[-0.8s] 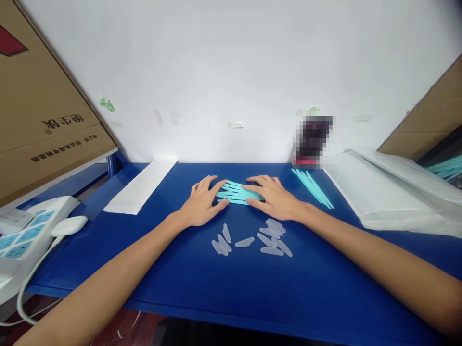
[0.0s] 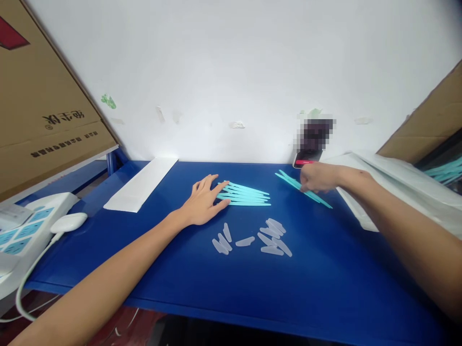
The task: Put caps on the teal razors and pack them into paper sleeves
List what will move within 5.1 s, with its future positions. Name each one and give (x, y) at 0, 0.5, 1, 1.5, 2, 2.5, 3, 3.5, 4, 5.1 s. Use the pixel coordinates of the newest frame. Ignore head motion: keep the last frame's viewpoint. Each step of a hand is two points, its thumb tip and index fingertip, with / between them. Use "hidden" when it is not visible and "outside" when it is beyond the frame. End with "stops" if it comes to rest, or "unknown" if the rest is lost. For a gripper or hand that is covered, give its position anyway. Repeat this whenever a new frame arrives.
bunch of teal razors: (303, 188) (247, 182) hidden hidden hidden hidden hidden hidden hidden hidden
teal razor: hidden hidden hidden (249, 184) (255, 176) (257, 175) (262, 172) (255, 179) (251, 182) (249, 214)
clear plastic cap: (227, 233) (227, 233) (227, 233) (226, 230) hidden hidden hidden (210, 174) (221, 180) (227, 213)
left hand: (229, 200)/(229, 183) (229, 199)/(228, 182) (228, 199)/(227, 181) (240, 231)/(233, 221) (236, 227)/(226, 222) (236, 218)/(226, 219) (229, 200)/(224, 206) (210, 172)/(208, 171) (220, 180)/(217, 178) (237, 224)/(236, 220)
right hand: (301, 191)/(312, 191) (250, 183)/(251, 183) (252, 184)/(249, 183) (250, 187)/(249, 186) (258, 176)/(256, 180) (259, 175)/(259, 179) (256, 176)/(262, 175) (252, 186)/(255, 180) (252, 186)/(251, 185) (254, 203)/(254, 205)

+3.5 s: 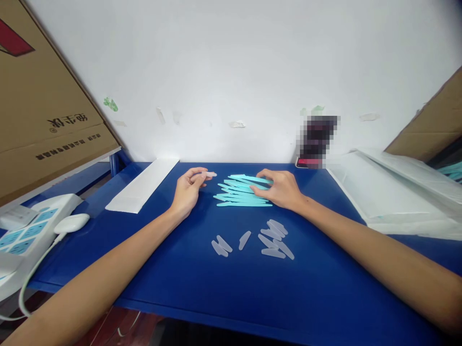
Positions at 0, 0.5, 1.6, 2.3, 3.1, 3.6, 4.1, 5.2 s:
teal razor: (256, 179) (252, 182) (249, 215) stops
teal razor: hidden hidden hidden hidden (249, 183) (247, 183) (254, 213) (254, 212)
clear plastic cap: (211, 174) (222, 180) (227, 214) stops
clear plastic cap: (244, 239) (244, 239) (244, 239) (250, 240) (214, 176) (221, 180) (232, 209) hidden
clear plastic cap: (224, 243) (224, 243) (224, 243) (224, 243) (224, 243) (224, 243) (224, 243) (230, 216)
left hand: (209, 172)/(208, 172) (220, 181)/(218, 178) (237, 225)/(236, 221) (245, 240)/(260, 238) (211, 174)/(210, 173) (221, 180)/(218, 179) (230, 209)/(230, 211) (234, 214)/(225, 213)
right hand: (253, 186)/(257, 180) (253, 186)/(252, 186) (255, 204)/(255, 206) (265, 213)/(269, 211) (262, 188)/(262, 190) (257, 189)/(259, 190) (256, 201)/(260, 203) (267, 201)/(270, 202)

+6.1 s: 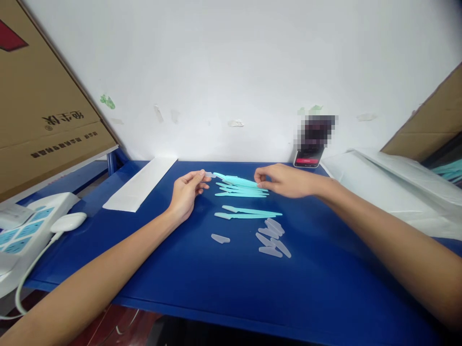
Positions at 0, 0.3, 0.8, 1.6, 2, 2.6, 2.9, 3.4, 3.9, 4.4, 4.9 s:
teal razor: (238, 181) (238, 186) (234, 205) stops
teal razor: hidden hidden hidden (247, 183) (242, 175) (241, 178) (240, 177) (239, 179) (237, 191) (237, 199) (237, 199)
clear plastic cap: (207, 176) (215, 180) (215, 187) (213, 204) stops
clear plastic cap: (220, 238) (220, 238) (220, 238) (212, 179) (209, 174) (212, 177) (212, 177) (213, 178) (217, 190) (218, 198) (218, 197)
left hand: (208, 170)/(207, 176) (213, 175)/(213, 179) (221, 198)/(219, 199) (214, 180)/(214, 182) (210, 176)/(210, 174) (211, 177)/(212, 175) (211, 177)/(212, 175) (211, 178)/(213, 175) (219, 190)/(220, 189) (218, 200)/(217, 199) (218, 199)/(217, 202)
right hand: (258, 185)/(263, 187) (256, 189)/(258, 191) (259, 195)/(260, 198) (258, 193)/(259, 194) (260, 181)/(266, 184) (260, 185)/(262, 186) (260, 184)/(263, 185) (263, 183)/(263, 186) (257, 193)/(260, 198) (253, 206)/(255, 207) (259, 204)/(262, 208)

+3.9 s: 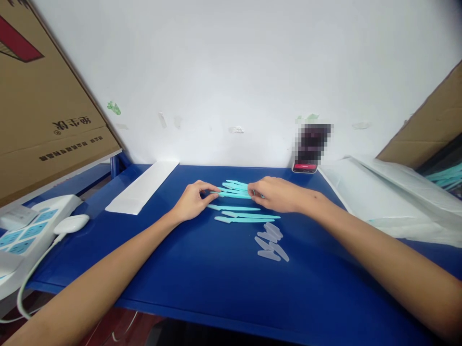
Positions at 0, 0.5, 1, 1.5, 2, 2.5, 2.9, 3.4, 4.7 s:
teal razor: hidden hidden hidden hidden (248, 189) (251, 188) (248, 178) (245, 183) (243, 204)
clear plastic cap: (269, 255) (269, 255) (269, 255) (269, 255) (270, 257) (254, 275) (216, 184) (217, 184) hidden
left hand: (219, 194)/(221, 192) (219, 204)/(217, 202) (219, 203)/(218, 206) (224, 209)/(224, 209) (265, 264)/(270, 257) (253, 276)/(252, 271) (221, 189)/(222, 187) (218, 186)/(219, 185) (257, 252)/(257, 249)
right hand: (256, 198)/(259, 202) (253, 210)/(255, 211) (258, 208)/(261, 212) (254, 198)/(257, 199) (255, 199)/(258, 201) (259, 195)/(267, 197) (263, 183)/(270, 186) (262, 184)/(267, 188) (253, 195)/(253, 193)

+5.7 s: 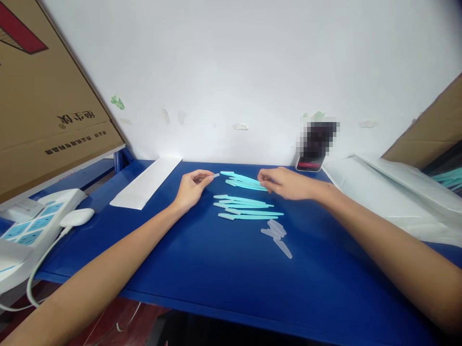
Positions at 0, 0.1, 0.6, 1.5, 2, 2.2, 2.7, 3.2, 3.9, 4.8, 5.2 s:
teal razor: (244, 178) (244, 179) (241, 181) (244, 196) hidden hidden hidden hidden hidden hidden hidden
teal razor: hidden hidden hidden (251, 183) (252, 183) (251, 183) (250, 183) (239, 180) (239, 180) hidden hidden
teal razor: hidden hidden hidden hidden hidden hidden hidden hidden (245, 169) (257, 174) (252, 171)
clear plastic cap: (215, 176) (215, 176) (219, 179) (225, 191) hidden hidden hidden hidden hidden hidden hidden
clear plastic cap: (284, 248) (284, 248) (284, 248) (284, 248) (269, 250) (261, 236) (214, 178) (212, 176) (216, 180) hidden hidden
clear plastic cap: (269, 232) (269, 232) (269, 232) (269, 232) (269, 232) (269, 232) (269, 232) (269, 232) (269, 232) (269, 232) (266, 243)
left hand: (217, 176)/(214, 176) (217, 177)/(213, 175) (220, 181)/(217, 178) (276, 269)/(286, 255) (259, 245)/(268, 242) (255, 234)/(259, 232) (216, 178)/(214, 177) (216, 177)/(212, 175) (220, 181)/(218, 178) (244, 211)/(247, 207) (265, 246)/(267, 245)
right hand: (262, 184)/(265, 188) (262, 184)/(265, 188) (260, 185)/(262, 189) (262, 189)/(264, 191) (263, 194)/(267, 195) (264, 196)/(268, 197) (261, 194)/(268, 197) (257, 183)/(263, 187) (253, 175)/(257, 181) (264, 176)/(268, 185) (258, 177)/(262, 182)

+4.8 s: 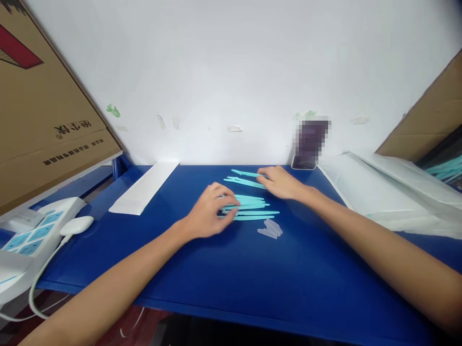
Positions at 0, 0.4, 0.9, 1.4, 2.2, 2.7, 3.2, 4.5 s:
teal razor: (253, 175) (248, 172) (249, 177) (245, 181) (241, 197) stops
clear plastic cap: (265, 233) (262, 242) (241, 209) (216, 179) (221, 193) stops
clear plastic cap: hidden (273, 227) (273, 227) (273, 227) (273, 227) (273, 227) hidden (251, 235)
left hand: (240, 212)/(243, 208) (262, 246)/(264, 244) (236, 210)/(241, 210) (215, 178)/(212, 176) (225, 193)/(226, 189) (221, 189)/(224, 190) (277, 254)/(289, 239) (252, 239)/(255, 233)
right hand: (259, 176)/(263, 185) (253, 178)/(258, 182) (256, 178)/(260, 187) (254, 183)/(258, 191) (255, 177)/(264, 187) (309, 158)/(308, 169) unknown

